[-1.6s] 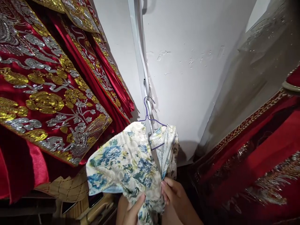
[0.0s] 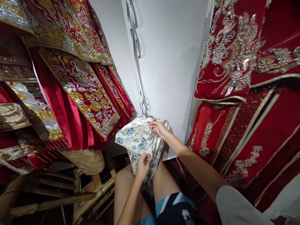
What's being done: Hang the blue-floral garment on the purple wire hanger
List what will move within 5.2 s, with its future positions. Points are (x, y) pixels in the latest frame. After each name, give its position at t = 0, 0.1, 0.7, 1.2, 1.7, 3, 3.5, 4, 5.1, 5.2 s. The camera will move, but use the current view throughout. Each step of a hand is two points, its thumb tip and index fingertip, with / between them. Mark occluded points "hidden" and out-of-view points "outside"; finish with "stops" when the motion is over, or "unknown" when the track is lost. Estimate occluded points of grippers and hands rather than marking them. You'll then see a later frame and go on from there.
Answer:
blue-floral white garment: (143, 144) (144, 140) (141, 139) (139, 136) (144, 140) (145, 141) (155, 141) (157, 142) (160, 150) (155, 150)
left hand: (151, 156)/(151, 157) (148, 145)/(148, 142) (125, 122)/(127, 124) (118, 127)/(120, 130) (121, 131)/(122, 132) unknown
right hand: (150, 121)/(149, 125) (150, 123)/(149, 127) (147, 136)/(149, 141) (142, 141)/(144, 144) (148, 143)/(149, 148) (149, 151)/(149, 156) (156, 150)/(156, 156) (152, 154)/(153, 160) (165, 135)/(161, 132) (162, 126)/(157, 122)

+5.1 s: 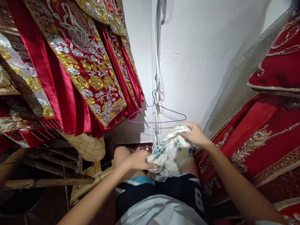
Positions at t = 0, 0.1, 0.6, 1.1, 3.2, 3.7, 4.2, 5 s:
blue-floral white garment: (171, 153) (163, 152) (149, 145) (151, 146) (162, 134) (133, 161) (157, 138) (153, 139)
purple wire hanger: (156, 112) (156, 112) (156, 112) (156, 112) (151, 96) (136, 122) (166, 102) (159, 107)
right hand: (180, 134)/(175, 130) (177, 123)/(171, 116) (164, 123)/(165, 124) (164, 125)/(166, 128) (191, 98)/(181, 100) (164, 144)/(166, 116) (185, 119)/(188, 114) (157, 148)/(164, 154)

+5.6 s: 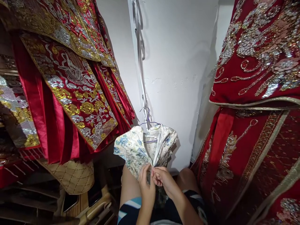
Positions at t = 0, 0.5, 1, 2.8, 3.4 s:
blue-floral white garment: (146, 153) (148, 150) (150, 156) (167, 185) (144, 170)
left hand: (151, 172)/(147, 166) (154, 174)/(155, 178) (150, 162)/(149, 161) (167, 176)/(165, 178) (118, 162)/(117, 164)
right hand: (152, 165)/(153, 176) (151, 158)/(156, 162) (147, 130)/(150, 133) (170, 180)/(168, 176) (160, 144)/(158, 145)

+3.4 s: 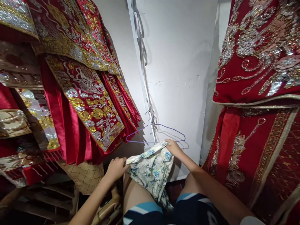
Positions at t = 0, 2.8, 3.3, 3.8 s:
blue-floral white garment: (151, 172) hidden (164, 151) (161, 148)

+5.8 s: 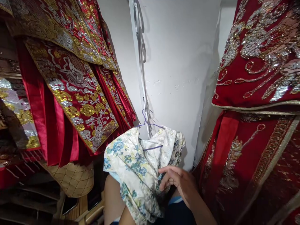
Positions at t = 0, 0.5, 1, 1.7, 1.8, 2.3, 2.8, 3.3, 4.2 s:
blue-floral white garment: hidden (143, 166) (144, 170) (143, 162) (141, 162) (146, 159) stops
right hand: (166, 168)/(158, 173) (150, 182)/(158, 190) (154, 181)/(155, 193) (150, 142)/(151, 147) (148, 135)/(148, 139) (152, 138)/(151, 145) (147, 139)/(148, 142) (145, 134)/(147, 135) (149, 137)/(152, 141)

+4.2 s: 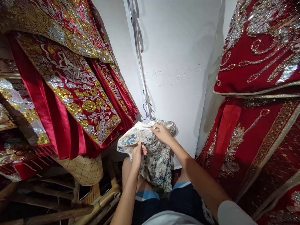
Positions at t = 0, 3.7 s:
blue-floral white garment: (151, 150) (148, 156)
left hand: (143, 141)/(147, 150) (124, 143)/(125, 142)
right hand: (151, 129)/(154, 132) (164, 133)/(167, 137)

